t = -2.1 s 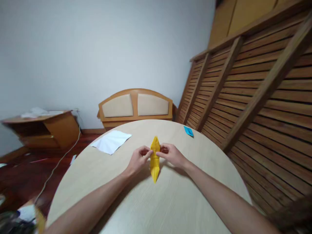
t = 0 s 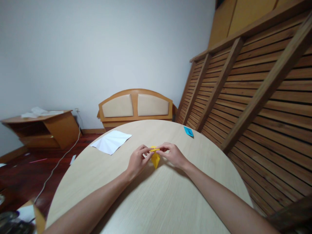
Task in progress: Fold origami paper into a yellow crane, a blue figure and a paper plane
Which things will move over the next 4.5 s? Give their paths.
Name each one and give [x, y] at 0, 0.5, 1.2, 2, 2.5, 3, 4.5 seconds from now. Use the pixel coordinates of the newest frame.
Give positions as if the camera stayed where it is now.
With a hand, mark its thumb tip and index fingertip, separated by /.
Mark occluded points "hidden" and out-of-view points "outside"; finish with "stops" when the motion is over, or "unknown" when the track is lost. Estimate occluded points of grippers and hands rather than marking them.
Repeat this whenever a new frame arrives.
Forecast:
yellow origami crane: [155, 156] [157, 155] [157, 154] [154, 144] [155, 150] stops
left hand: [154, 152]/[156, 150] [155, 151]/[155, 152] [154, 150]/[153, 151] [151, 147]/[150, 149] [156, 152]/[155, 156] [156, 153]/[155, 158] [153, 152]/[155, 153]

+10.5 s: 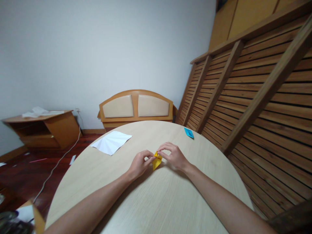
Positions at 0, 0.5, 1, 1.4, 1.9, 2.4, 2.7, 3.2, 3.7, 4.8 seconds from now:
yellow origami crane: [157, 161] [157, 162] [157, 163] [158, 162] [156, 162] [156, 158] [155, 154] [155, 151] [154, 151] [189, 137]
left hand: [156, 157]/[156, 159] [156, 157]/[157, 159] [157, 157]/[157, 159] [156, 156]/[156, 156] [154, 154]/[154, 157] [153, 151]/[152, 154] [154, 151]/[152, 150] [155, 155]/[152, 152] [156, 156]/[153, 156] [152, 162]/[153, 158]
right hand: [158, 152]/[157, 154] [157, 157]/[156, 157] [157, 156]/[156, 153] [159, 151]/[157, 148] [161, 161]/[160, 149] [160, 158]/[156, 151] [159, 156]/[157, 150] [157, 155]/[158, 147] [157, 157]/[157, 147] [192, 142]/[194, 138]

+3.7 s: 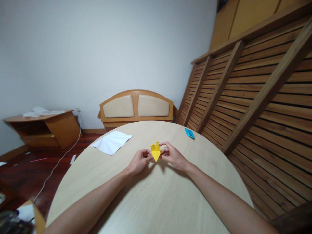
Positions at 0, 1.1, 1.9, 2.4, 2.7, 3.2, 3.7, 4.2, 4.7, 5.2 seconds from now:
yellow origami crane: [156, 151] [190, 138] [191, 139] stops
creased white paper sheet: [112, 142] [112, 142] [112, 142] [112, 142] [111, 142] [139, 147] [152, 166] [156, 161] [153, 155] [151, 155]
left hand: [156, 157]/[153, 157] [153, 162]/[154, 158] [153, 162]/[154, 158] [140, 152]/[140, 147] [125, 147]/[121, 143] [149, 159]/[150, 157] [149, 161]/[153, 154] [146, 158]/[148, 153] [148, 162]/[150, 154] [153, 166]/[152, 156]
right hand: [158, 157]/[158, 147] [193, 142]/[195, 138] [191, 143]/[198, 139] [183, 144]/[183, 143] [161, 158]/[160, 151] [161, 154]/[159, 149] [163, 159]/[159, 155] [150, 168]/[148, 157] [162, 157]/[160, 151] [156, 163]/[153, 154]

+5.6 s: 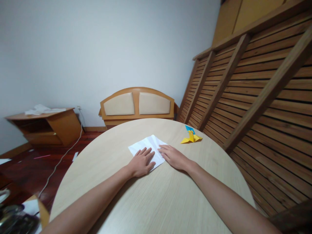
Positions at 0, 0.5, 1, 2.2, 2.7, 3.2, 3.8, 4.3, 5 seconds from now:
creased white paper sheet: [150, 152] [150, 151] [151, 150] [152, 147] [154, 149] [156, 151] [156, 151] [157, 151] [152, 149]
left hand: [155, 163]/[155, 153] [151, 159]/[153, 151] [150, 175]/[152, 161] [147, 155]/[152, 154] [154, 159]/[155, 154] [156, 163]/[156, 152] [157, 166]/[156, 152] [157, 169]/[159, 152] [157, 165]/[160, 155]
right hand: [161, 155]/[156, 151] [158, 165]/[154, 165] [160, 162]/[159, 163] [160, 162]/[156, 158] [159, 168]/[155, 165] [179, 159]/[166, 155] [171, 156]/[168, 158] [163, 154]/[160, 148] [159, 159]/[156, 152]

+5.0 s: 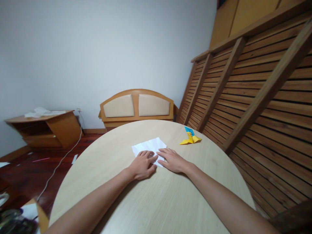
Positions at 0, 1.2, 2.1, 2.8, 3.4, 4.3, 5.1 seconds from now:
left hand: [156, 166]/[159, 156] [156, 165]/[160, 157] [152, 161]/[151, 163] [147, 156]/[152, 151] [151, 160]/[154, 155] [152, 159]/[151, 151] [155, 164]/[154, 152]
right hand: [158, 161]/[156, 154] [162, 153]/[160, 152] [159, 162]/[158, 162] [159, 160]/[155, 158] [159, 162]/[155, 160] [157, 174]/[151, 162] [162, 167]/[156, 165]

